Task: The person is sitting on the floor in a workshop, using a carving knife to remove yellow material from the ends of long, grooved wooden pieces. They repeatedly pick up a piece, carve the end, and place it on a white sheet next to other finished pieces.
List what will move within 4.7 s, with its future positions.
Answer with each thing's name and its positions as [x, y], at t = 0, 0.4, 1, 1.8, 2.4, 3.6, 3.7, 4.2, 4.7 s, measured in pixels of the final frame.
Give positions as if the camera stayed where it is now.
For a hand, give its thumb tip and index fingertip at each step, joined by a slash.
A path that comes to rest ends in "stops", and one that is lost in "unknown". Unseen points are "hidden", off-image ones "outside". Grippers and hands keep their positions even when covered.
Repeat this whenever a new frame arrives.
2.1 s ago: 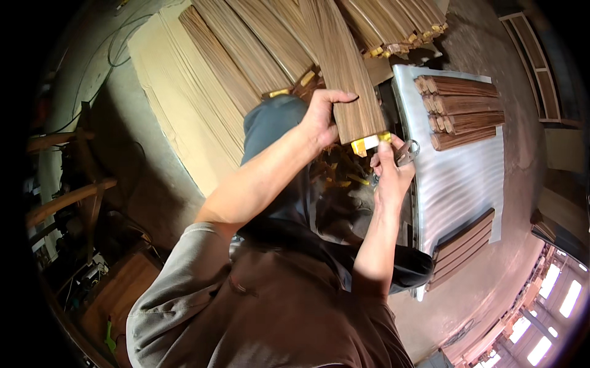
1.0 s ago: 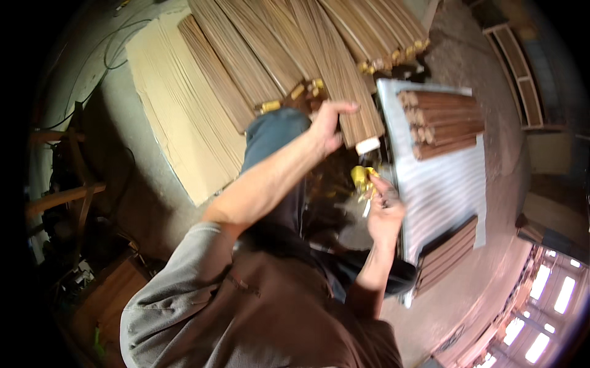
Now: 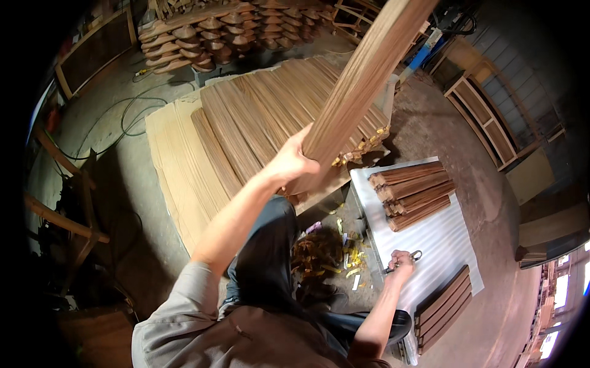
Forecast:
long grooved wooden piece: [361, 78] [359, 146] [297, 205] [285, 161] [299, 171] [283, 175] [281, 173] [274, 173] [273, 175]
metal utility knife: [402, 262] [425, 246] [392, 261] [353, 245] [342, 245] [349, 242] [350, 240] [340, 247] [353, 246]
yellow tape strip: hidden hidden [397, 238] [358, 230] [346, 225] [325, 232] [325, 231] [322, 237] [315, 237]
left hand: [321, 169]/[327, 126] [241, 186]/[249, 153] [206, 175]/[220, 155] [291, 165]/[308, 155] [297, 186]/[296, 184] [290, 183]/[309, 181] [285, 176]/[306, 181] [297, 185]/[305, 189] [283, 184]/[299, 186]
right hand: [400, 256]/[399, 255] [435, 228]/[433, 220] [400, 245]/[396, 237] [347, 231]/[358, 223] [345, 230]/[347, 219] [330, 235]/[330, 233] [331, 235]/[331, 233] [338, 239]/[338, 236] [366, 238]/[354, 237]

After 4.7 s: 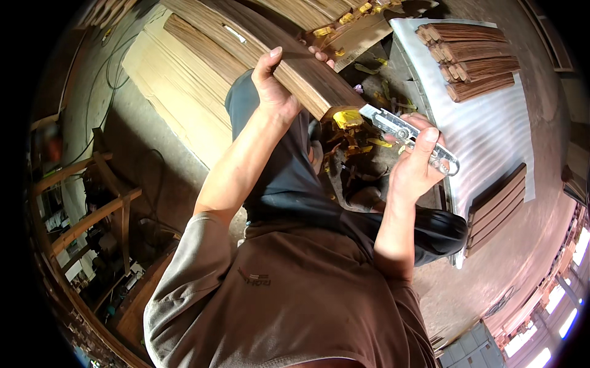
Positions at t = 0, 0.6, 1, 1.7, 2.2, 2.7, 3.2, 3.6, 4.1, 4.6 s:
long grooved wooden piece: [258, 41] [272, 44] [277, 41] [278, 40] [291, 35] [286, 26] [289, 27] [282, 30] [278, 21] [282, 28]
metal utility knife: [409, 138] [397, 164] [424, 203] [396, 129] [419, 129] [406, 140] [366, 147] [436, 174] [394, 155] [404, 129]
yellow tape strip: [348, 119] [347, 131] [347, 119] [353, 120] [375, 117] [369, 98] [359, 109] [429, 134] [403, 138] hidden
left hand: [277, 49]/[308, 45] [281, 55]/[318, 49] [268, 48]/[313, 37] [272, 49]/[316, 39] [294, 46]/[328, 33] [279, 38]/[319, 17] [291, 33]/[326, 15] [298, 33]/[327, 23] [331, 45]/[323, 54] [332, 51]/[330, 54]
right hand: [432, 129]/[409, 120] [393, 146]/[395, 143] [413, 170]/[408, 163] [377, 114]/[376, 114] [393, 122]/[389, 124] [394, 121]/[404, 106] [351, 133]/[358, 133] [398, 153]/[413, 152] [391, 157]/[398, 155] [398, 126]/[405, 129]

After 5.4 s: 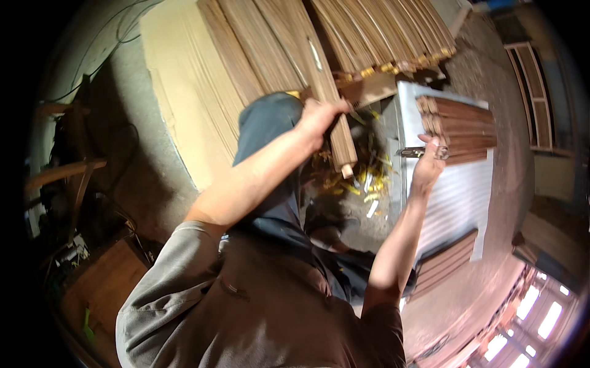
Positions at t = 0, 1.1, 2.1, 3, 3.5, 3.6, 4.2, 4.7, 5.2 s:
long grooved wooden piece: [316, 60] [310, 56] [320, 63] [446, 98] [479, 180] [475, 176] [468, 159] stops
metal utility knife: [423, 152] [334, 40] [350, 115] [397, 166] [451, 194] [447, 188] [449, 166] [432, 183] [406, 210]
left hand: [348, 105]/[340, 105] [355, 111]/[324, 107] [328, 92]/[334, 103] [391, 135]/[390, 109] [359, 166]/[374, 150] [364, 163]/[379, 146] [364, 163]/[380, 146] [389, 157]/[400, 138] [238, 89]/[235, 89]
right hand: [436, 139]/[422, 135] [325, 32]/[328, 37] [340, 118]/[348, 109] [381, 159]/[390, 150] [450, 179]/[448, 182] [448, 173]/[444, 177] [450, 159]/[444, 166] [430, 171]/[430, 177] [403, 200]/[403, 202]

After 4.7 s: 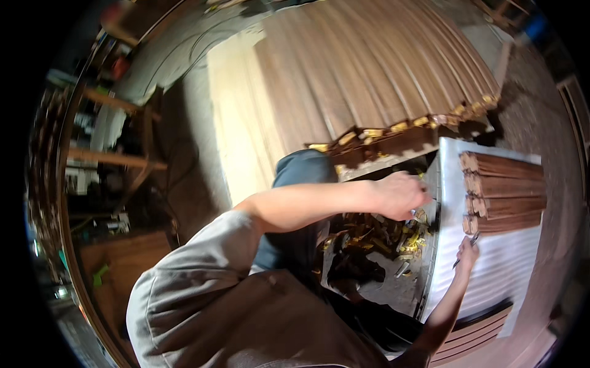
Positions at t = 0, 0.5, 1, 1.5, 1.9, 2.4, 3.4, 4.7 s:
long grooved wooden piece: [274, 97] [274, 97] [279, 101] [266, 101] [282, 131] [274, 133] [347, 116] [350, 121]
metal utility knife: [466, 250] [427, 276] [413, 285] [426, 258] [362, 202] [312, 242] [396, 243] [398, 262]
yellow tape strip: hidden [306, 167] [310, 167] [298, 136] [344, 180] [320, 216] [386, 211] [374, 204]
left hand: [407, 218]/[423, 199] [285, 134]/[284, 134] [305, 145]/[306, 147] [281, 114]/[292, 120] [326, 144]/[340, 145] [281, 122]/[299, 121] [365, 132]/[397, 141] [350, 128]/[389, 137]
right hand: [467, 237]/[465, 244] [427, 266]/[426, 268] [415, 273]/[415, 273] [414, 244]/[415, 241] [354, 194]/[354, 175] [332, 223]/[326, 213] [385, 222]/[399, 225] [407, 245]/[404, 242]

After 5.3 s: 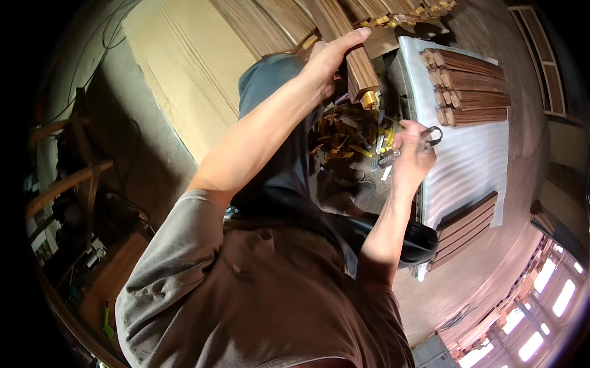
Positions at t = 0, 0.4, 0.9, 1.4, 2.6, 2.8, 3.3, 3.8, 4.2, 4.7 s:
long grooved wooden piece: [330, 20] [328, 17] [334, 22] [300, 3] [306, 20] [298, 15] [298, 16] [303, 19] stops
metal utility knife: [407, 149] [381, 127] [423, 162] [441, 166] [384, 173] [389, 181] [331, 169] [325, 156] [329, 151] [391, 144]
yellow tape strip: [370, 100] [369, 101] [369, 101] [344, 87] [339, 98] [327, 86] [333, 94] [337, 95] [343, 97] [345, 98]
left hand: [366, 33]/[360, 39] [349, 28]/[350, 41] [352, 44]/[360, 43] [309, 20]/[345, 32] [332, 37]/[338, 37] [331, 25]/[324, 26] [342, 30]/[327, 38] [342, 32]/[332, 36] [344, 35]/[339, 37] [343, 35]/[341, 38]
right hand: [410, 122]/[403, 123] [368, 102]/[371, 100] [465, 150]/[434, 141] [485, 168]/[451, 153] [381, 150]/[379, 146] [380, 162]/[381, 157] [314, 165]/[323, 152] [319, 145]/[321, 132] [330, 140]/[327, 122] [395, 137]/[389, 125]

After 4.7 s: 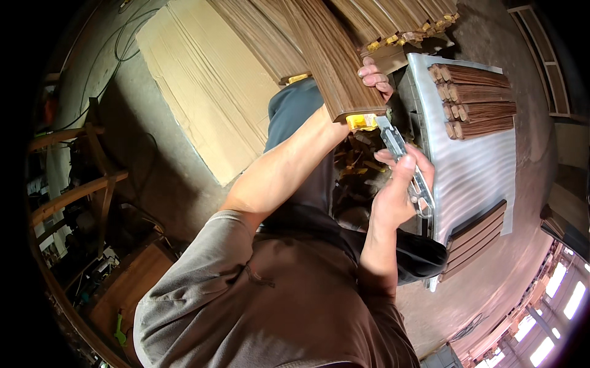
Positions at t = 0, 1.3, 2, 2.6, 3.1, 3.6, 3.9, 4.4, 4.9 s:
long grooved wooden piece: [324, 46] [330, 46] [344, 39] [351, 50] [345, 43] [341, 37] [340, 38] [329, 31] [326, 18]
metal utility knife: [406, 166] [402, 157] [412, 138] [424, 173] [420, 170] [424, 133] [405, 157] [419, 161] [403, 129]
yellow tape strip: [362, 121] [368, 125] [391, 117] [400, 129] [403, 141] [387, 152] [381, 163] [390, 166] hidden
left hand: [359, 60]/[358, 64] [362, 56]/[368, 57] [357, 55]/[371, 50] [364, 57]/[374, 53] [360, 57]/[369, 53] [357, 61]/[368, 51] [357, 61]/[368, 49] [363, 59]/[378, 58] [364, 52]/[376, 52]
right hand: [410, 159]/[404, 148] [385, 145]/[383, 158] [398, 128]/[406, 125] [402, 158]/[401, 153] [411, 165]/[418, 163] [404, 129]/[403, 131] [386, 152]/[388, 155] [413, 156]/[411, 151] [405, 96]/[395, 101]

